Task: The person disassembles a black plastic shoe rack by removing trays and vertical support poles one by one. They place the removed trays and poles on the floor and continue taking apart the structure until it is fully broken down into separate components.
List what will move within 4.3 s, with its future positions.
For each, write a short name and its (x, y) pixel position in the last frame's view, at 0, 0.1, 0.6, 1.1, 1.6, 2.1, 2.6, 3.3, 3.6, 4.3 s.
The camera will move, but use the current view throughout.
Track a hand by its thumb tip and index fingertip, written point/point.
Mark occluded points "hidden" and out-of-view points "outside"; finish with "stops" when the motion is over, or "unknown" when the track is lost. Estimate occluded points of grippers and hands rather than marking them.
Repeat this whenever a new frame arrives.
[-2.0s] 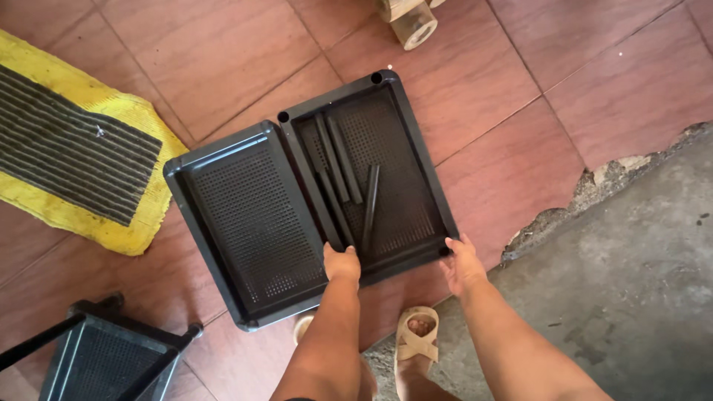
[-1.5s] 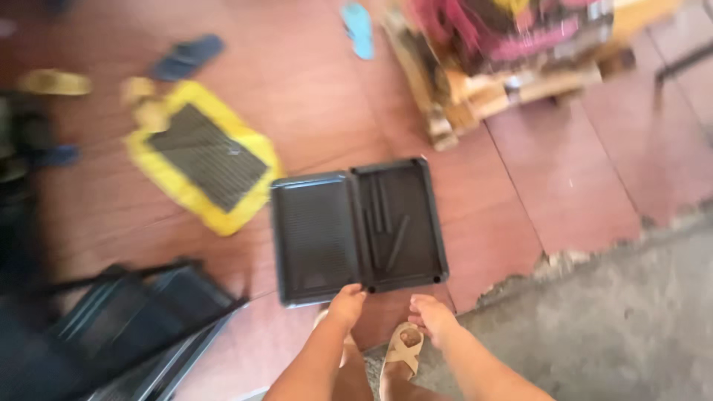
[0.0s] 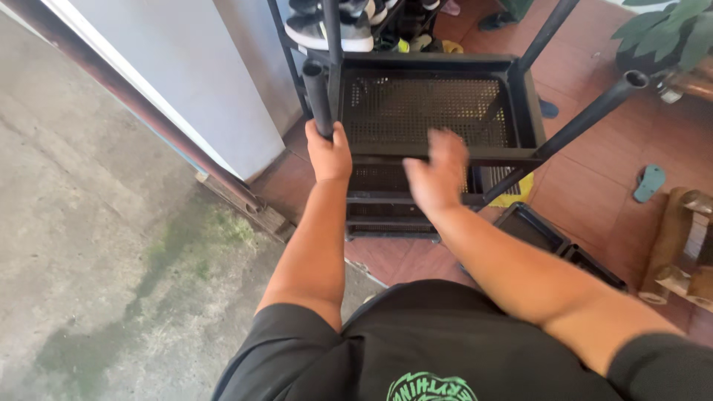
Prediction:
black plastic pole: (322, 111) (316, 117) (265, 32) (329, 46) outside (549, 98) (544, 114) (512, 81) (509, 83) (522, 86)
black plastic pole: (332, 25) (332, 25) (332, 25) (330, 36) outside (561, 104) (551, 114) (521, 81) (518, 83) (527, 91)
black plastic pole: (585, 119) (585, 119) (585, 119) (585, 119) (585, 119) (638, 119) (656, 109) (604, 15) (616, 12) outside
black plastic pole: (546, 31) (546, 31) (546, 31) (546, 31) (546, 31) (546, 31) (546, 31) (563, 22) (573, 27) (614, 14)
left hand: (337, 124)/(326, 124) (335, 126)/(328, 127) (304, 48)/(299, 43) (343, 55)/(332, 47) outside (549, 129)/(537, 122) (528, 138)/(523, 118) (539, 99)/(528, 104) (537, 100)/(525, 104) (544, 102)/(524, 104)
right hand: (414, 163)/(433, 138) (379, 174)/(382, 139) (370, 188)/(378, 168) (364, 193)/(379, 176) (378, 181)/(389, 163) (578, 148)/(606, 144) (566, 136)/(571, 135) (543, 45)/(553, 38) (544, 49)/(552, 42) (597, 16)/outside

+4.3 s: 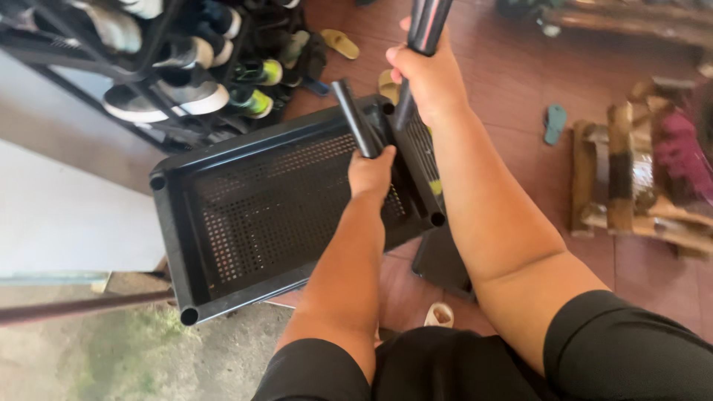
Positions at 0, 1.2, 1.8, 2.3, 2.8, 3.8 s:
black perforated plastic tray: (292, 207) (292, 207) (292, 207) (292, 207) (292, 207) (309, 211)
black plastic pole: (363, 134) (537, 282) (522, 268) hidden hidden hidden
black plastic pole: (372, 136) (547, 282) (528, 267) hidden hidden hidden
black plastic pole: (421, 45) (596, 290) (547, 264) hidden hidden hidden
black plastic pole: (414, 47) (578, 300) (538, 272) hidden hidden hidden
left hand: (392, 147)/(376, 149) (548, 292)/(530, 277) (522, 281)/(513, 268) (544, 258)/(541, 236) (529, 246)/(525, 244) (410, 224)/(407, 222)
right hand: (394, 59)/(410, 30) (565, 285)/(568, 289) (524, 274)/(536, 276) (551, 266)/(558, 264) (533, 247)/(520, 239) (422, 237)/(420, 225)

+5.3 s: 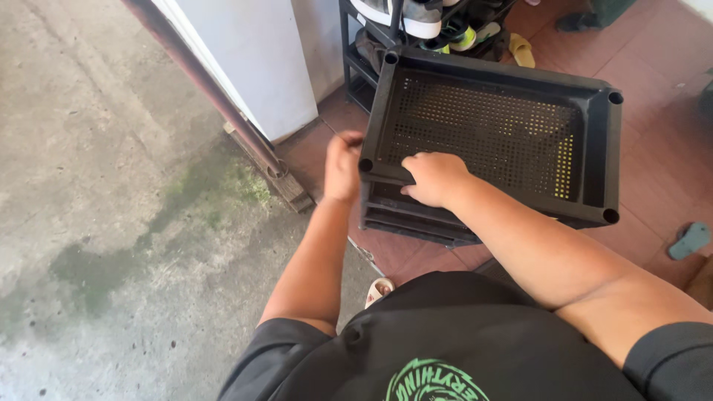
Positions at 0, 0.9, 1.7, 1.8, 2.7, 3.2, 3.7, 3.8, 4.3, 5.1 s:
black perforated plastic tray: (490, 136) (493, 131) (496, 134) (497, 137) (488, 126) (503, 128) (504, 130) (502, 132) (483, 130) (525, 101)
left hand: (352, 148)/(357, 135) (355, 133)/(376, 132) (409, 85)/(406, 61) (411, 85)/(407, 63) (529, 85)/(531, 78) (582, 211)/(589, 194) (583, 214)/(591, 198) (586, 218)/(589, 198) (367, 135)/(364, 150) (402, 86)/(403, 79)
right hand: (406, 193)/(412, 172) (412, 182)/(423, 168) (436, 71)/(445, 39) (440, 68)/(445, 40) (600, 120)/(599, 115) (603, 133)/(584, 133) (584, 159)/(587, 132) (581, 160)/(580, 132) (578, 157)/(574, 139) (618, 170)/(623, 154)

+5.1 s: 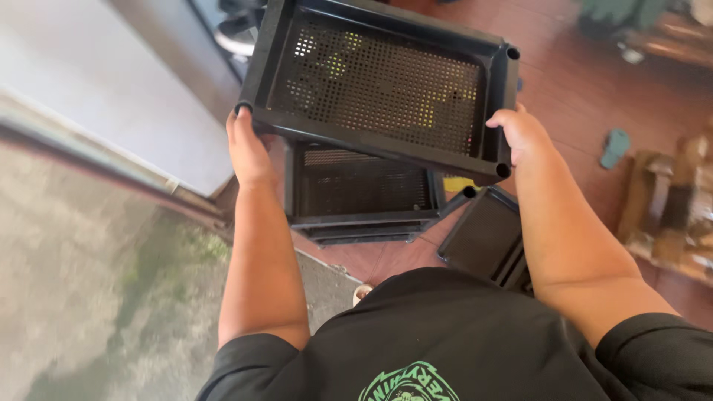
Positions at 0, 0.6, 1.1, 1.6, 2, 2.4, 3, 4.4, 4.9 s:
black perforated plastic tray: (517, 273) (517, 273) (517, 273) (517, 273) (517, 273) (517, 273) (584, 230) (568, 176) (553, 169)
black perforated plastic tray: (381, 84) (627, 160) (568, 223) (524, 218) (521, 211) (509, 202) (497, 190) (457, 184) (459, 190)
bunch of black plastic poles: hidden hidden hidden (558, 243) (558, 243) (558, 243) (546, 235) hidden (470, 183)
left hand: (246, 110)/(251, 100) (565, 197)/(549, 158) (524, 264)/(513, 261) (471, 251)/(460, 238) (460, 237)/(453, 224) (449, 231)/(446, 218) (437, 222)/(435, 210) (416, 225)/(407, 210) (417, 224)/(409, 207)
right hand: (494, 121)/(498, 102) (640, 253)/(635, 251) (563, 272)/(564, 284) (539, 304)/(530, 305) (524, 299)/(513, 301) (521, 296)/(519, 309) (526, 293)/(516, 294) (529, 229)/(548, 233) (503, 232)/(518, 227)

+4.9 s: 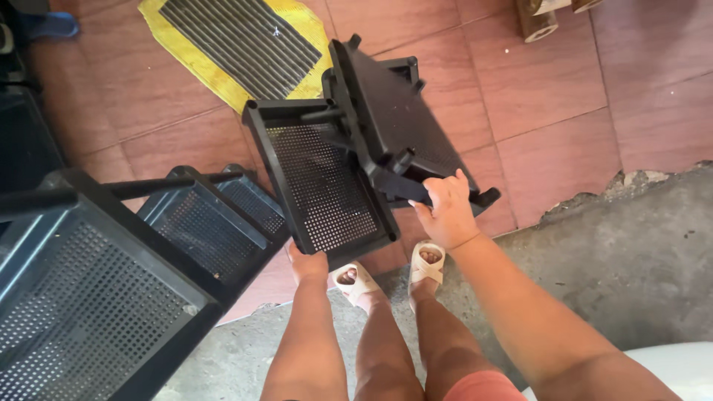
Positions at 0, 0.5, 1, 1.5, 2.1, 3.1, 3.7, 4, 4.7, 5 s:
black perforated plastic tray: (401, 123) (483, 109) (509, 129) (514, 107) (498, 178) hidden hidden hidden hidden hidden
black perforated plastic tray: (320, 184) (303, 156) (297, 123) (404, 113) (492, 99) (483, 97) (471, 119) stops
bunch of black plastic poles: (329, 120) (360, 165) stops
left hand: (319, 255)/(294, 240) (315, 250)/(285, 237) (325, 239)/(300, 224) (380, 197)/(366, 177) (467, 169)/(448, 157) (456, 155)/(445, 152) (412, 209)/(407, 204) (371, 244)/(366, 233) outside outside
right hand: (415, 203)/(426, 183) (485, 173)/(510, 164) (531, 195)/(528, 196) (507, 190)/(490, 195) (540, 171)/(565, 161) (534, 170)/(554, 163) (488, 216)/(506, 201) (441, 236)/(436, 213) (274, 372)/(263, 351) outside

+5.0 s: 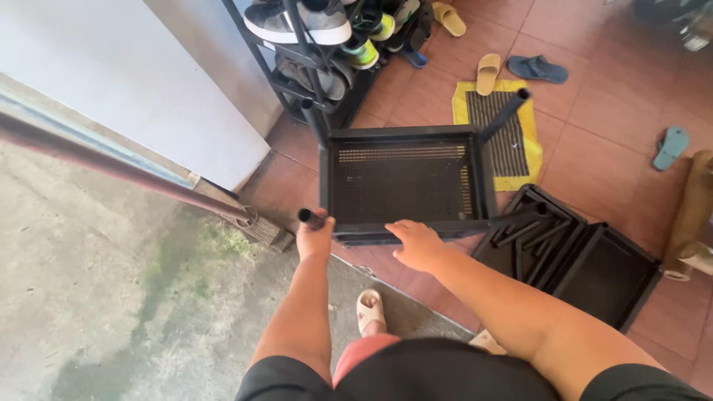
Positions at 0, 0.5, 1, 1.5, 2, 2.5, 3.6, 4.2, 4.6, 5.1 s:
black plastic pole: (314, 221) (311, 242) (296, 134) (323, 145) (286, 167) (296, 169) (323, 163) (443, 176) (485, 172) (462, 176)
black plastic pole: (316, 123) (316, 123) (316, 123) (321, 126) (324, 134) (320, 140) (393, 142) (450, 183) (490, 177) (464, 179)
black plastic pole: (518, 216) (518, 216) (518, 216) (518, 216) (518, 216) (518, 216) (518, 216) (518, 216) (553, 189) (538, 182)
left hand: (334, 218)/(325, 211) (321, 218)/(322, 231) (315, 148)/(309, 144) (334, 137)/(319, 130) (314, 168)/(302, 155) (324, 167)/(320, 175) (337, 174)/(321, 159) (466, 196)/(461, 185) (499, 189)/(489, 183) (481, 190)/(471, 185)
right hand: (398, 253)/(390, 225) (351, 250)/(350, 232) (358, 254)/(357, 236) (359, 252)/(359, 234) (361, 254)/(360, 236) (306, 151)/(311, 138) (369, 145)/(378, 139) (486, 212)/(493, 211) (522, 184)/(529, 191) (502, 180)/(507, 184)

